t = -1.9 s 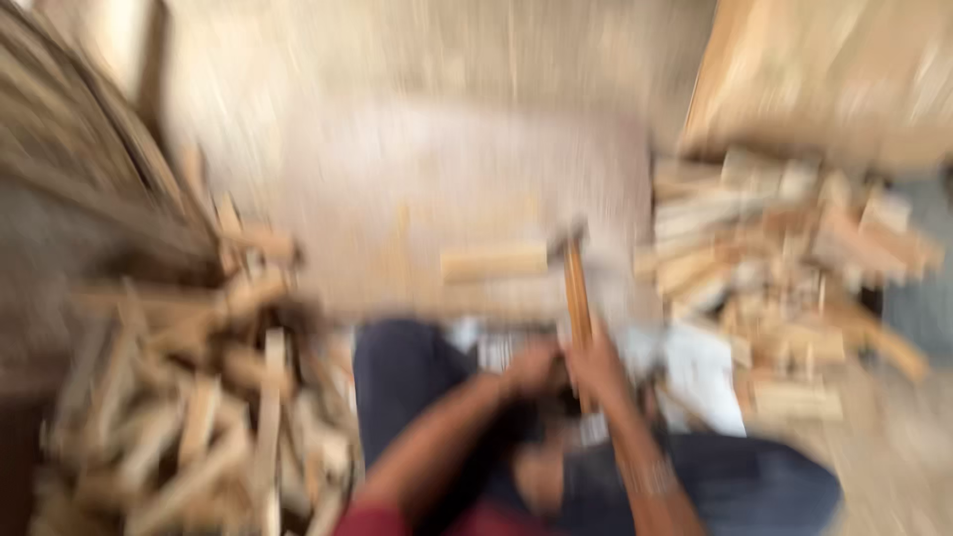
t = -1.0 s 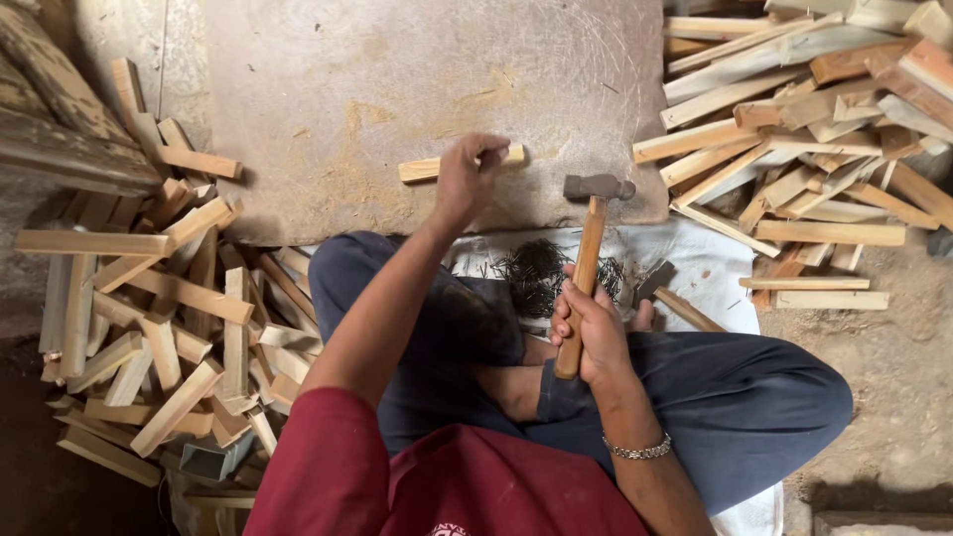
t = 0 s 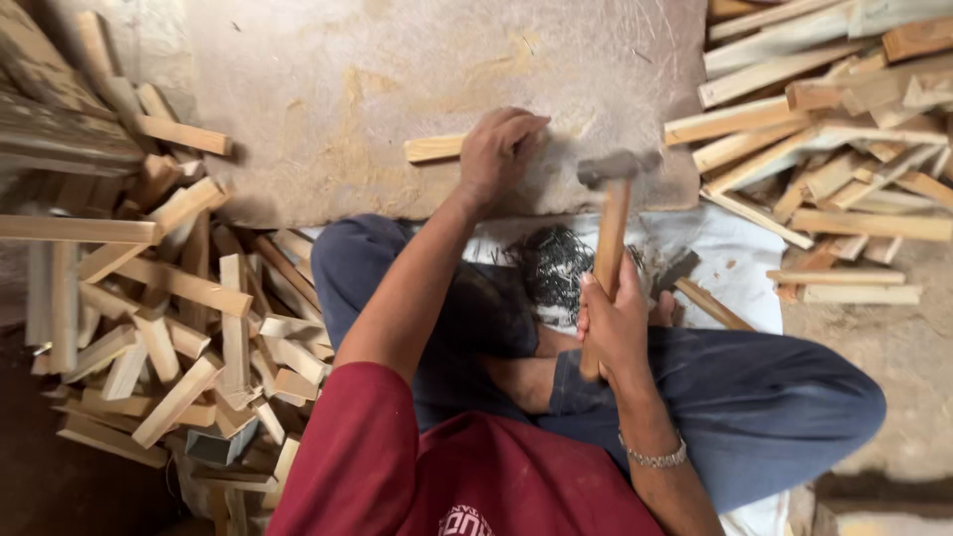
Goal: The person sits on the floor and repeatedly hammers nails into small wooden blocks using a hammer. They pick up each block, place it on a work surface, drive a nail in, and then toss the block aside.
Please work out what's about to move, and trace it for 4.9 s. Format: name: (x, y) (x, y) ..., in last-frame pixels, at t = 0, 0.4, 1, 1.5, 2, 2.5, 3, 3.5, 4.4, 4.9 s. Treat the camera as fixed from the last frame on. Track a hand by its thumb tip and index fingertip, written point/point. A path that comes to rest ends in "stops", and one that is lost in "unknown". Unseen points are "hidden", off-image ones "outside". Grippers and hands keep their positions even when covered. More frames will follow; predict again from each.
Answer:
ball-peen hammer with wooden handle: (609, 247) (587, 167) (575, 166) (563, 168) (593, 241) (591, 245) (593, 245) (593, 245) (601, 238) (601, 251)
pale yellow wooden block: (468, 144) (465, 141) (460, 141) (458, 139) (500, 74) (441, 130) (451, 125) stops
left hand: (536, 132)/(540, 122) (537, 136)/(526, 77) (531, 132)/(507, 69) (506, 131)/(496, 70) (512, 86)/(525, 62) (400, 121)/(376, 120) (499, 148)/(481, 124) (546, 276)/(544, 271) (545, 266)/(542, 259) (517, 220)/(519, 209)
right hand: (583, 277)/(598, 253) (568, 231)/(601, 177) (566, 236)/(589, 184) (555, 237)/(576, 187) (572, 276)/(607, 228) (570, 281)/(603, 235) (570, 282)/(606, 233) (570, 283)/(606, 233) (580, 280)/(617, 228) (577, 283)/(618, 235)

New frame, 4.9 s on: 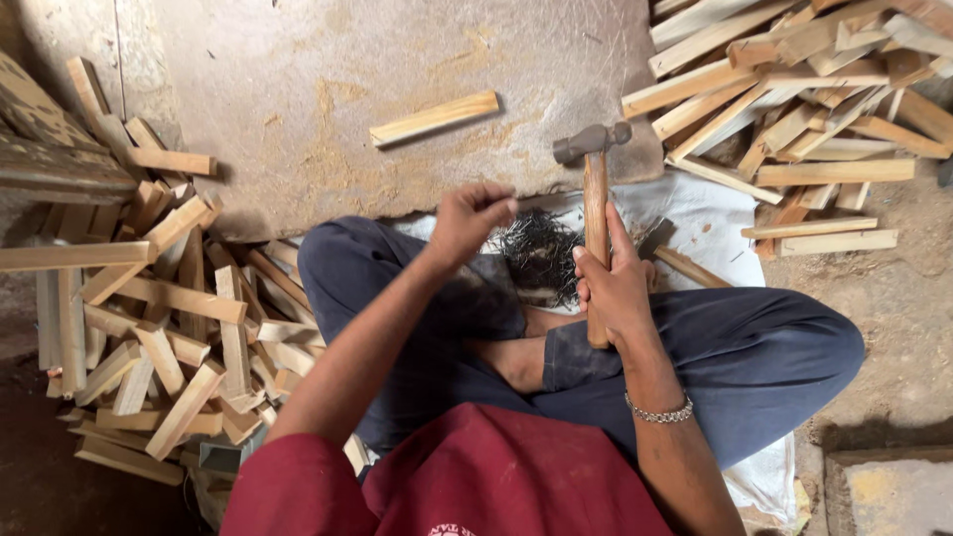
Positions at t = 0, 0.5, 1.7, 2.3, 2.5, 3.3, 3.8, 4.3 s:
ball-peen hammer with wooden handle: (596, 220) (594, 222) (547, 123) (546, 107) (526, 118) (564, 241) stops
pale yellow wooden block: (433, 118) (432, 121) (433, 125) (441, 124) (441, 123) (443, 113) outside hidden
left hand: (512, 203)/(514, 193) (479, 98)/(485, 95) (501, 104)/(476, 56) (473, 102)/(452, 42) (473, 104)/(456, 42) (427, 129)/(421, 78) (801, 14)/outside (458, 135)/(454, 135)
right hand: (575, 253)/(611, 204) (573, 255)/(610, 209) (539, 200)/(559, 148) (528, 181)/(549, 128) (533, 195)/(540, 136) (548, 275)/(579, 231) (544, 267)/(570, 222) (560, 260)/(585, 222)

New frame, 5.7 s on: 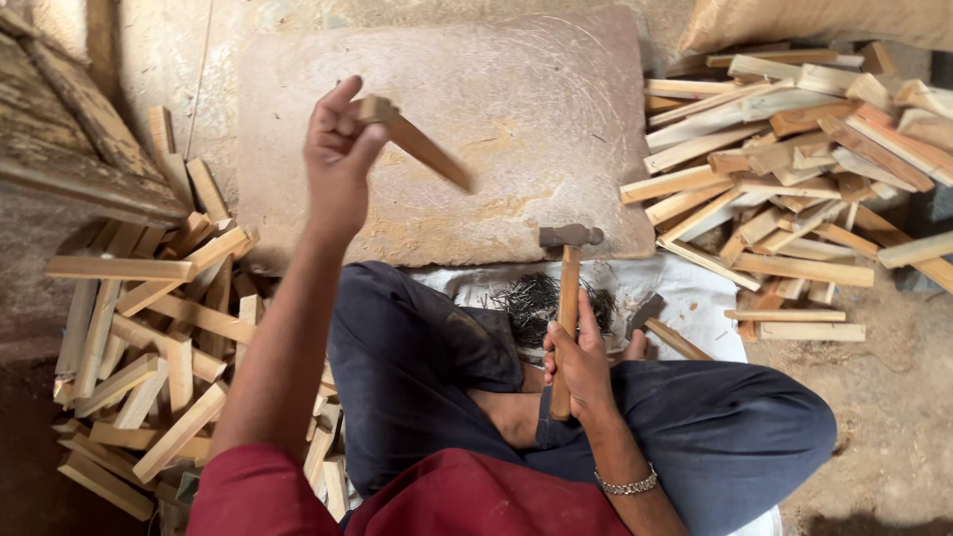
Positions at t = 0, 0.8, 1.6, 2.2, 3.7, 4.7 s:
ball-peen hammer with wooden handle: (567, 305) (563, 304) (566, 307) (556, 233) (579, 293) (546, 198)
orange-brown wooden block: (418, 144) (471, 183) (471, 183) (471, 183) (457, 187) (460, 187)
left hand: (379, 135)/(366, 94) (514, 254)/(504, 258) (540, 318)/(535, 312) (543, 294)/(532, 290) (513, 177)/(515, 173) (497, 184)/(486, 130)
right hand: (552, 328)/(581, 293) (551, 317)/(563, 300) (552, 321)/(555, 317) (538, 265)/(567, 227) (563, 317)/(594, 282) (543, 256)/(562, 214)

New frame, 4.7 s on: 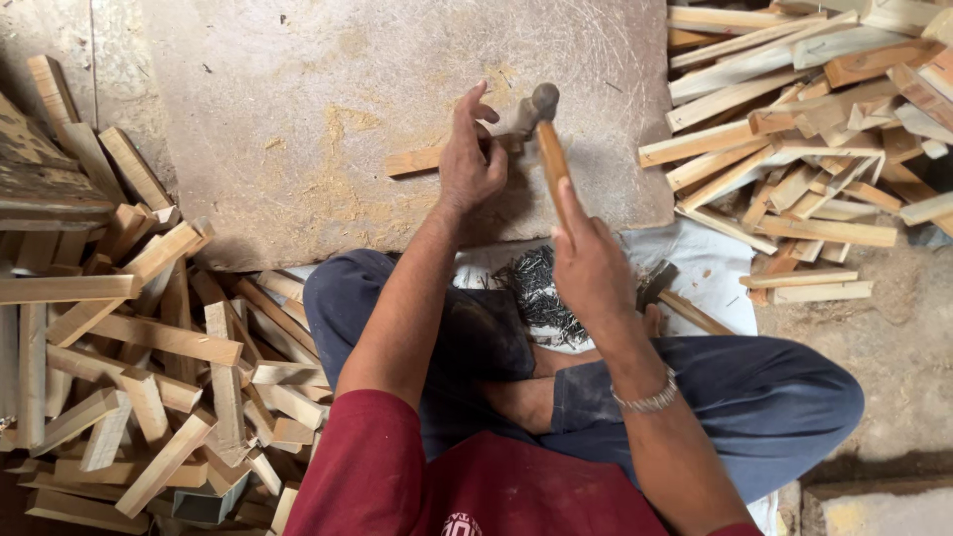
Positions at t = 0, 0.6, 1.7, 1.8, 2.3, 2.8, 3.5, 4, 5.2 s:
ball-peen hammer with wooden handle: (555, 170) (586, 231) (598, 285) (599, 286) (601, 282) (594, 246) (607, 276) (598, 287) (596, 287)
orange-brown wooden block: (450, 155) (449, 154) (464, 149) (464, 144) (465, 141) (465, 141) (465, 141) (465, 141) (455, 144)
left hand: (490, 145)/(478, 82) (493, 144)/(482, 87) (462, 158)/(454, 139) (476, 155)/(473, 137) (547, 307)/(542, 290) (561, 303)/(554, 301) (549, 259)/(550, 253) (511, 186)/(507, 193) (513, 137)/(515, 133)
right hand: (555, 238)/(573, 187) (578, 286)/(599, 236) (583, 307)/(612, 264) (583, 308)/(612, 265) (584, 308)/(614, 264) (582, 282)/(611, 233) (593, 300)/(619, 254) (586, 308)/(608, 264) (582, 315)/(607, 272)

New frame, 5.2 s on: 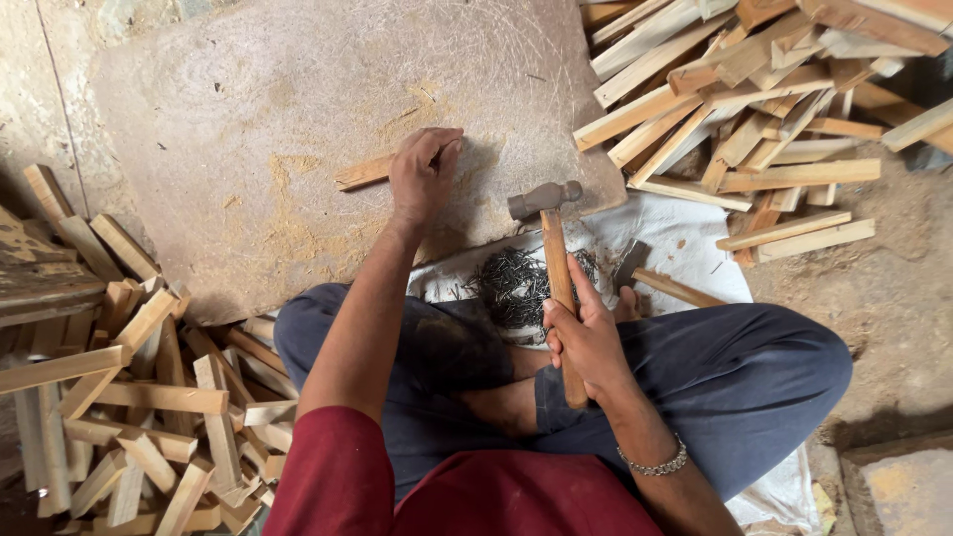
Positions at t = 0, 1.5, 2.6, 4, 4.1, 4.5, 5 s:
ball-peen hammer with wooden handle: (558, 277) (497, 168) (514, 291) (562, 277) (565, 277) stops
orange-brown wooden block: (393, 164) (397, 161) (678, 160) hidden hidden hidden hidden
bunch of wooden blocks: (69, 220) hidden hidden (64, 206) (69, 209) (69, 206) (115, 186)
left hand: (454, 143)/(456, 139) (446, 145)/(413, 90) (605, 166)/(649, 120) (132, 217)/(89, 196) (134, 217)/(72, 200) (126, 209)/(59, 211) (159, 207)/(114, 200)
right hand: (545, 308)/(570, 259) (503, 225)/(507, 176) (501, 315)/(520, 268) (540, 307)/(541, 306) (545, 308)/(547, 307) (545, 309)/(548, 315) (547, 313)/(552, 317)

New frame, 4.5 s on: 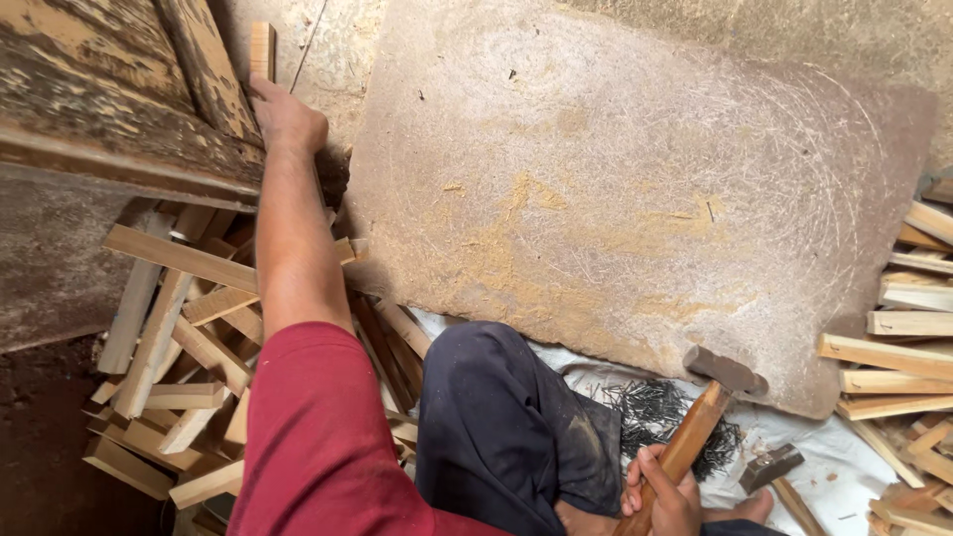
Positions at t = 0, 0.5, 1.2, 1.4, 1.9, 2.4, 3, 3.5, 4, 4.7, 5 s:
ball-peen hammer with wooden handle: (688, 438) (681, 431) (677, 428) (676, 423) (688, 422) (686, 421) (682, 443) (699, 454) (713, 365) (704, 449) (699, 452)
bunch of wooden blocks: (265, 83) (321, 92) (298, 29) (287, 84) (198, 388) (209, 463) stops
whitish wooden block: hidden hidden hidden hidden hidden (390, 386) (670, 312) (636, 309) stops
left hand: (306, 112)/(243, 75) (338, 129)/(302, 98) (331, 49)/(296, 8) (329, 48)/outside (239, 352)/(161, 297) (361, 367)/(356, 335) (613, 296)/(626, 261) (635, 419)/(643, 409) (655, 413)/(658, 399) (636, 301)/(648, 299) (651, 274)/(655, 263)
right hand: (647, 452)/(644, 458) (637, 450)/(636, 454) (637, 438)/(639, 441) (639, 431)/(643, 432) (650, 431)/(650, 431) (645, 432)/(645, 433) (667, 458)/(652, 431) (679, 466)/(671, 442) (678, 387)/(702, 371) (685, 461)/(679, 437) (679, 465)/(672, 441)

